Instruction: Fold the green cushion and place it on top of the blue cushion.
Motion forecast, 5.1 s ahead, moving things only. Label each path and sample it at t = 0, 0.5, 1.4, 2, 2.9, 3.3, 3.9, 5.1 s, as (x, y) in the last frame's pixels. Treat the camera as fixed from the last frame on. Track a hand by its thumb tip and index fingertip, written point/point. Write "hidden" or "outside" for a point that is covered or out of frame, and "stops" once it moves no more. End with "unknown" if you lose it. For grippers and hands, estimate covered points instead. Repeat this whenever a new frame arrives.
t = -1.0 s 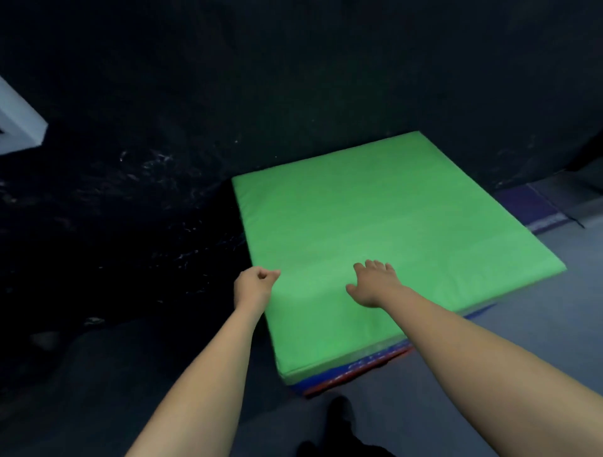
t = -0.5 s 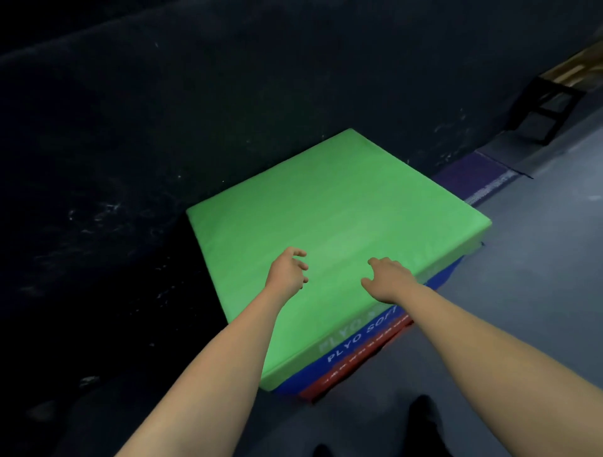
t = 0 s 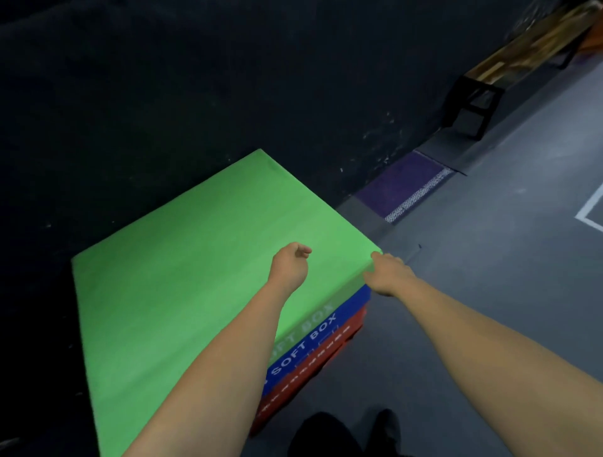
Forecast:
green cushion: (212, 292) (212, 292) (225, 273) (228, 279) (228, 287) (230, 290) (226, 292) (225, 293)
left hand: (297, 262)/(310, 255) (339, 216)/(333, 207) (343, 212)/(338, 210) (345, 208)/(336, 206) (311, 193)/(296, 186) (308, 186)/(295, 184) (294, 179)/(280, 174) (295, 177)/(282, 174)
right hand: (368, 273)/(375, 263) (380, 235)/(384, 237) (364, 265)/(360, 264) (347, 242)/(345, 250) (323, 220)/(321, 223) (319, 211)/(318, 217) (306, 216)/(311, 217) (285, 181)/(282, 188)

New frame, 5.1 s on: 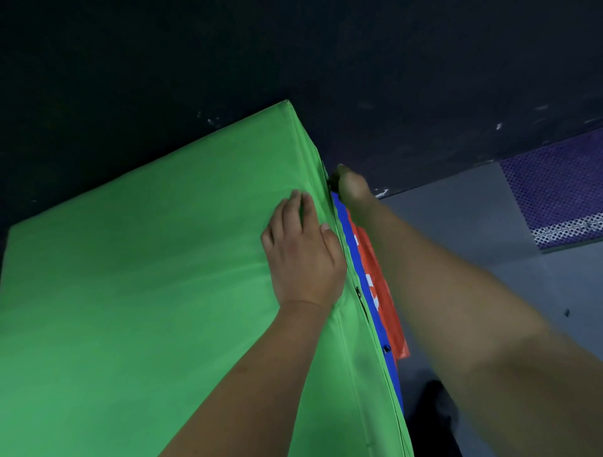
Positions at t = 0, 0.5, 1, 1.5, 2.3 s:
green cushion: (188, 325) (200, 321) (196, 329) (197, 343) (202, 357)
right hand: (334, 168)/(324, 181) (333, 196)/(316, 209) (354, 243)/(334, 258) (356, 291)/(358, 279) (399, 395)/(393, 394)

